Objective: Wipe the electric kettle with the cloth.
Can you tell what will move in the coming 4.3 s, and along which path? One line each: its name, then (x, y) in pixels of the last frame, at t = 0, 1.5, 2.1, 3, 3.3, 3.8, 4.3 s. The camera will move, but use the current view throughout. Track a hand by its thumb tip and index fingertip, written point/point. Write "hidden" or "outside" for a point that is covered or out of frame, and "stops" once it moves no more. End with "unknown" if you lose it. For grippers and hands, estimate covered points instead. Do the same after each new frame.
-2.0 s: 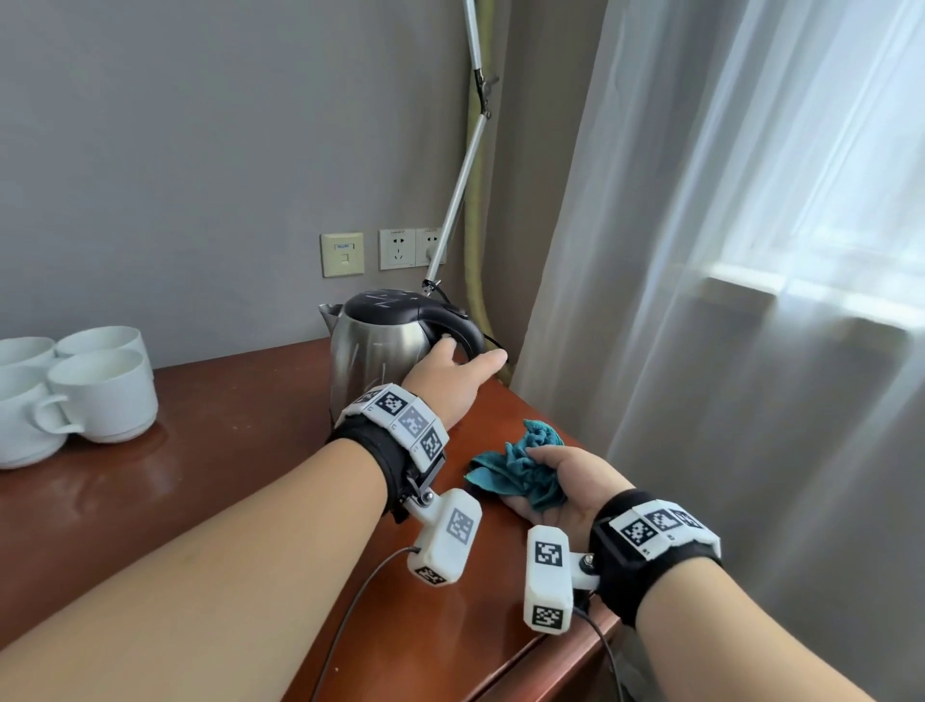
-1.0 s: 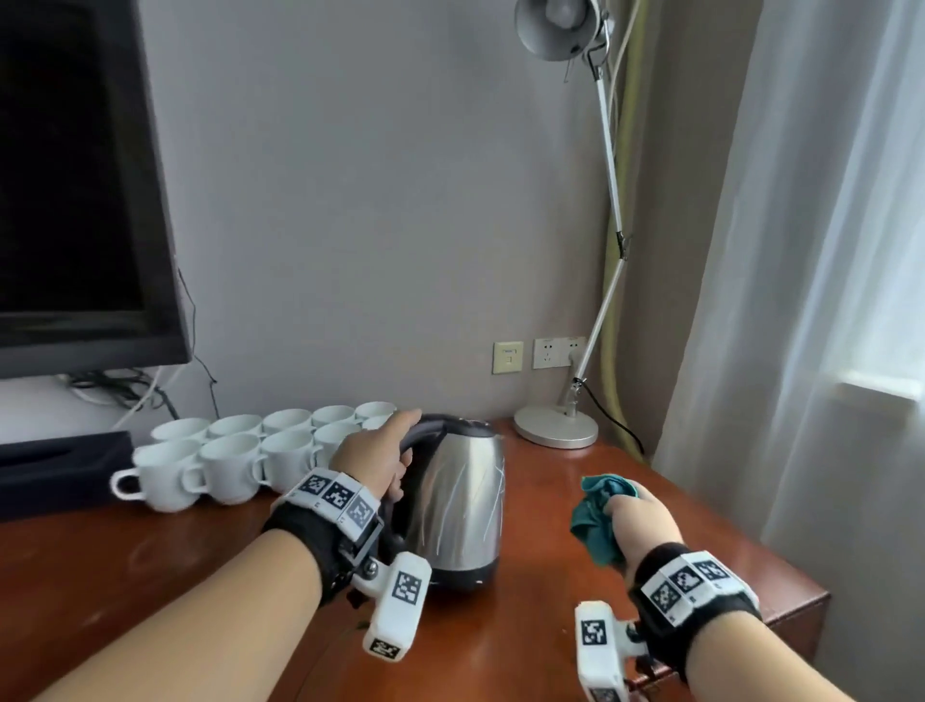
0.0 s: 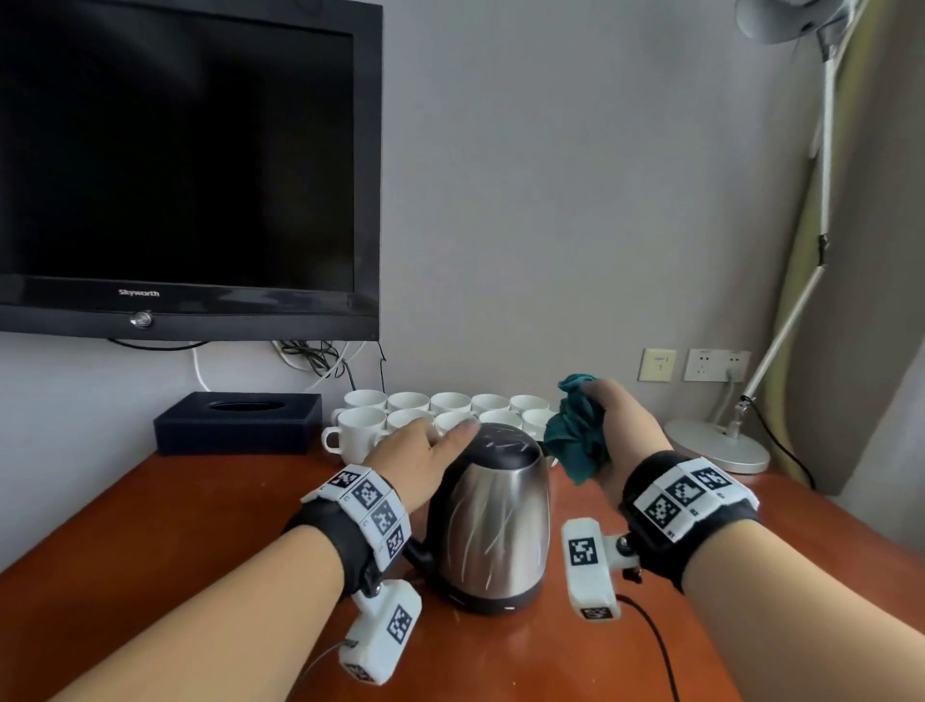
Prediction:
teal cloth: (575, 428) (509, 437) (505, 429) (538, 415) (483, 417) (536, 407) (499, 397)
left hand: (474, 425)/(437, 457) (500, 462)/(478, 467) (501, 465)/(477, 465) (500, 465)/(478, 455) (504, 465)/(478, 466) stops
right hand: (577, 387)/(564, 398) (499, 454)/(501, 454) (491, 437)/(484, 436) (521, 422)/(516, 427) (478, 420)/(473, 426) (523, 417)/(518, 424) (487, 410)/(489, 416)

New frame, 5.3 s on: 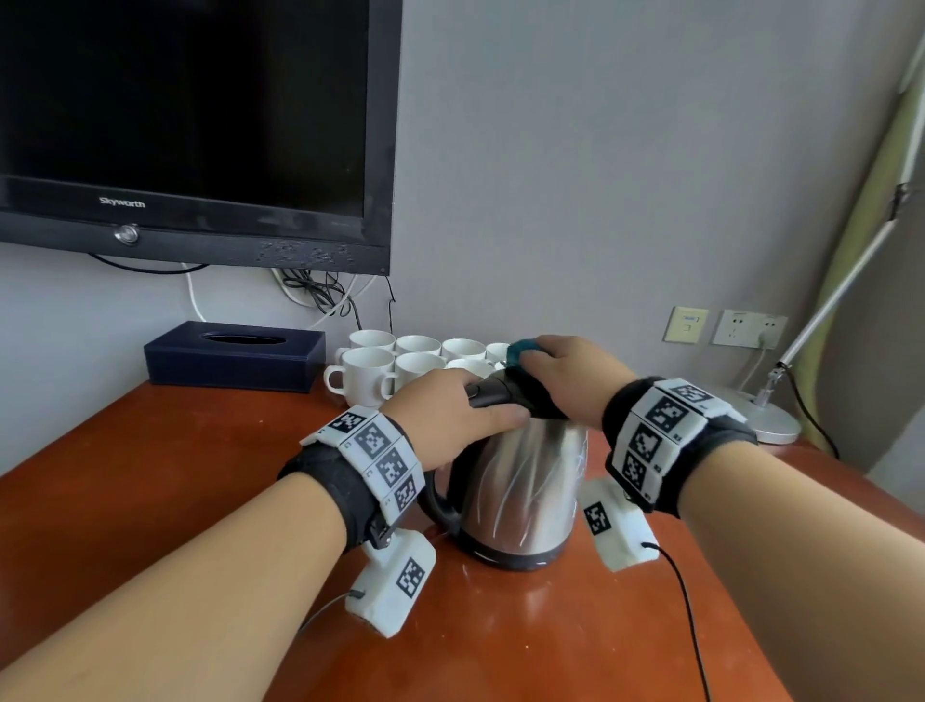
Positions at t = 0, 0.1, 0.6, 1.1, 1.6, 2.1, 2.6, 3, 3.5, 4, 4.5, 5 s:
stainless steel electric kettle: (519, 472) (517, 470) (518, 477) (518, 474) (524, 473) (518, 423) (508, 393) (514, 401) (487, 385) (498, 391) (519, 406) (509, 404)
teal cloth: (523, 352) (534, 354) (533, 387) (504, 359) (523, 358) (581, 358) (571, 353) (561, 364) (510, 413) (518, 400) (543, 381) (569, 368)
left hand: (526, 410)/(491, 412) (525, 407)/(492, 412) (530, 416)/(512, 418) (522, 404)/(494, 414) (477, 423)/(451, 481) (476, 347)/(462, 383) (460, 344)/(456, 365) (469, 350)/(466, 370) (449, 334)/(448, 357) (459, 338)/(459, 366) (507, 355)/(500, 353) (483, 350)/(480, 353)
right hand: (528, 353)/(518, 372) (538, 358)/(527, 371) (536, 393)/(514, 380) (511, 360)/(510, 379) (528, 359)/(523, 375) (582, 353)/(570, 348) (569, 344)/(564, 331) (552, 370)/(552, 345) (494, 417)/(490, 388) (503, 411)/(495, 383) (533, 379)/(536, 350) (576, 365)/(562, 347)

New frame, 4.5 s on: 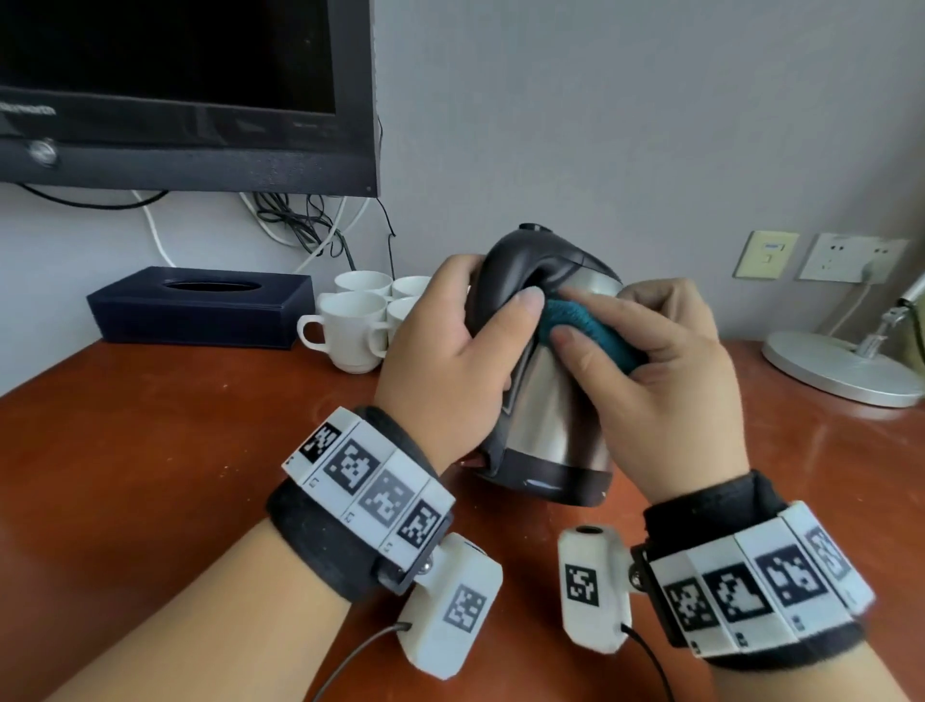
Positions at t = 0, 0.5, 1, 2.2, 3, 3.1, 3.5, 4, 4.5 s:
stainless steel electric kettle: (546, 369) (530, 365) (491, 337) (472, 341) (478, 340) (474, 340) (486, 337) (472, 338) (475, 339)
teal cloth: (585, 330) (624, 309) (501, 344) (499, 378) (513, 378) (521, 371) (503, 372) (517, 365) (504, 364)
left hand: (526, 289)/(517, 288) (488, 282)/(486, 288) (445, 259)/(440, 298) (399, 259)/(403, 292) (406, 261)/(409, 297) (401, 261)/(406, 292) (438, 259)/(432, 297) (406, 261)/(409, 297) (417, 256)/(417, 293)
right hand: (569, 326)/(574, 278) (636, 304)/(613, 277) (502, 369)/(471, 317) (512, 396)/(482, 366) (512, 399)/(491, 364) (524, 391)/(504, 355) (498, 399)/(468, 355) (514, 387)/(494, 353) (508, 389)/(483, 349)

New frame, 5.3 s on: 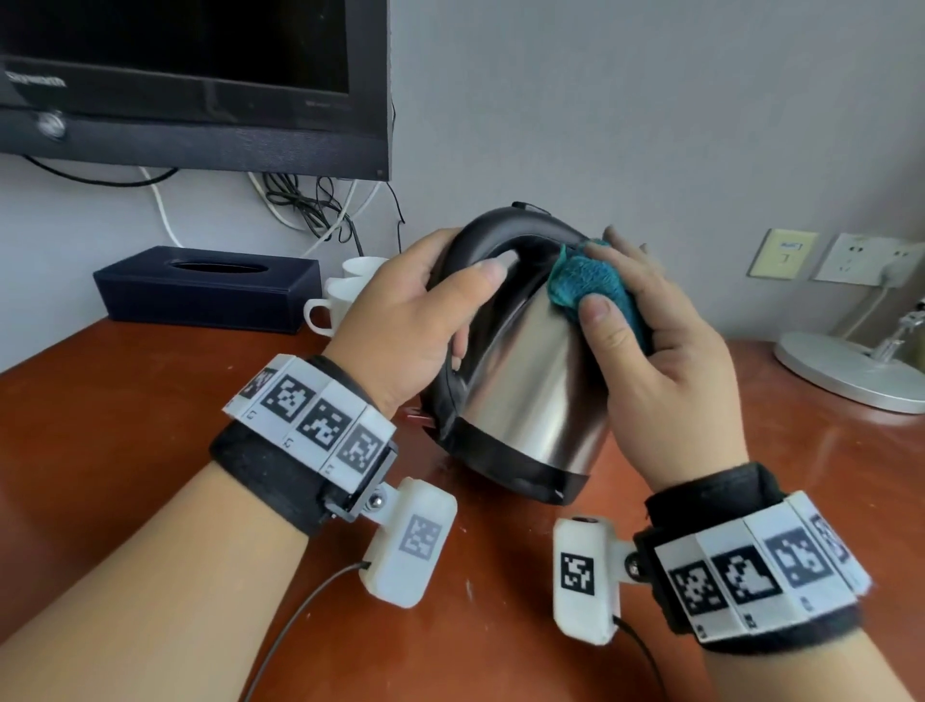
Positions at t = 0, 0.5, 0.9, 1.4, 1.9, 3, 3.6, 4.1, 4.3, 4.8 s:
stainless steel electric kettle: (526, 359) (513, 352) (498, 326) (483, 329) (464, 321) (515, 349) (509, 334) (508, 333) (496, 305) (455, 246)
teal cloth: (593, 290) (599, 282) (583, 317) (569, 330) (551, 319) (625, 318) (598, 310) (599, 346) (602, 338) (580, 320)
left hand: (491, 257)/(497, 266) (455, 261)/(463, 271) (421, 246)/(424, 281) (399, 249)/(403, 280) (375, 237)/(384, 267) (442, 255)/(430, 311) (438, 250)/(442, 284) (428, 248)/(435, 299) (398, 215)/(414, 264) (349, 173)/(378, 211)
right hand: (586, 306)/(588, 251) (608, 304)/(609, 256) (589, 330)/(561, 314) (577, 332)/(547, 316) (566, 338)/(545, 283) (634, 318)/(610, 286) (602, 325)/(570, 305) (610, 320)/(572, 352) (614, 318)/(577, 332) (597, 319)/(570, 302)

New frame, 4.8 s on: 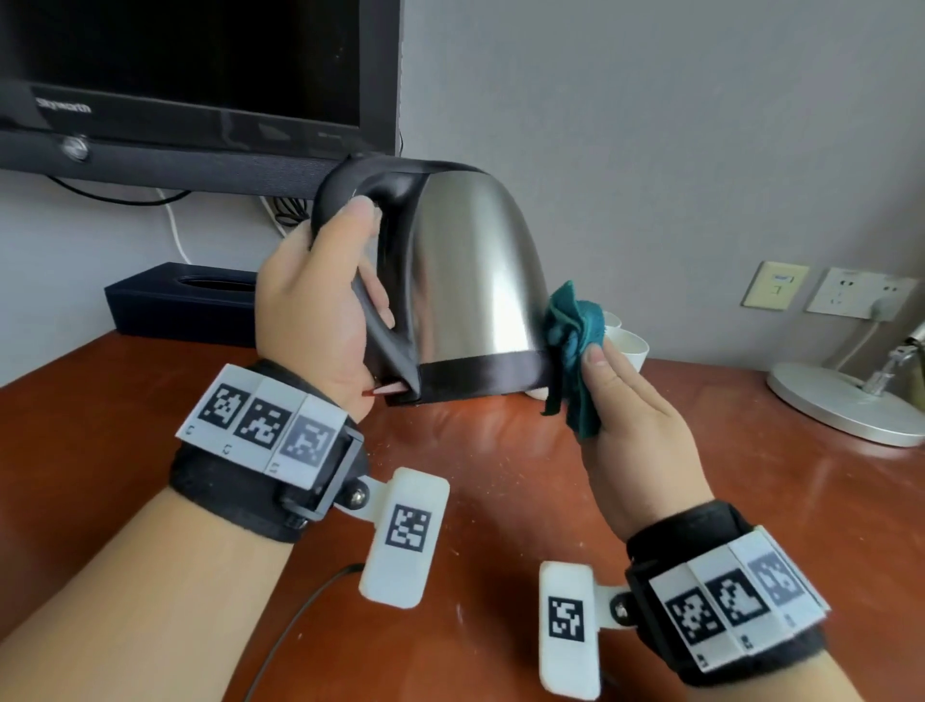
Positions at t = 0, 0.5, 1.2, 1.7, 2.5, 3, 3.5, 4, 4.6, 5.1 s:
stainless steel electric kettle: (455, 278) (509, 351) (529, 394) (518, 405) (561, 438) (572, 479) (568, 481) (551, 489) (546, 479) (549, 469)
teal cloth: (574, 350) (619, 370) (645, 372) (656, 378) (730, 456) (740, 465) (675, 409) (640, 391) (594, 370) (686, 428)
left hand: (358, 209)/(383, 244) (423, 258)/(440, 290) (447, 278)/(459, 341) (445, 263)/(448, 310) (589, 294)/(542, 316) (584, 326)/(538, 311) (598, 313)/(601, 287) (590, 274)/(593, 285) (580, 278)/(582, 281) (553, 270)/(559, 285)
right hand: (590, 349)/(565, 332) (632, 357)/(597, 348) (658, 357)/(628, 345) (677, 355)/(653, 342) (761, 432)/(711, 402) (743, 454)/(732, 377) (693, 411)/(656, 441) (670, 402)/(653, 455) (635, 381)/(607, 430) (703, 442)/(676, 484)

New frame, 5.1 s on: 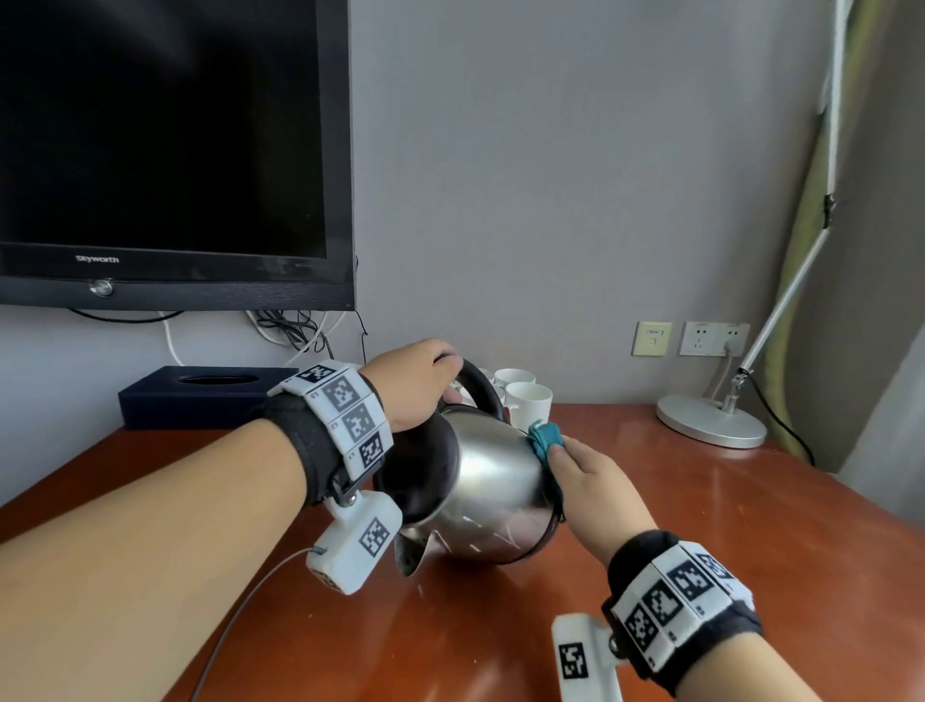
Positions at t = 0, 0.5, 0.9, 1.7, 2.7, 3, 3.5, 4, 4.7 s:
stainless steel electric kettle: (468, 478) (479, 483) (478, 486) (491, 485) (501, 487) (485, 477) (485, 474) (476, 471) (476, 461)
teal cloth: (545, 440) (491, 419) (536, 424) (529, 404) (552, 392) (509, 393) (531, 438) (532, 429) (553, 422)
left hand: (455, 355)/(463, 362) (500, 352)/(499, 358) (503, 367)/(506, 363) (535, 344)/(517, 372) (529, 363)/(513, 368) (489, 341)/(465, 384) (462, 359)/(463, 353) (452, 385)/(449, 407) (483, 404)/(432, 404)
right hand: (555, 447)/(544, 475) (509, 420)/(482, 408) (550, 429)/(532, 430) (510, 393)/(538, 373) (555, 363)/(538, 367) (518, 385)/(486, 369) (540, 432)/(504, 413) (542, 418)/(525, 430) (564, 418)/(538, 397)

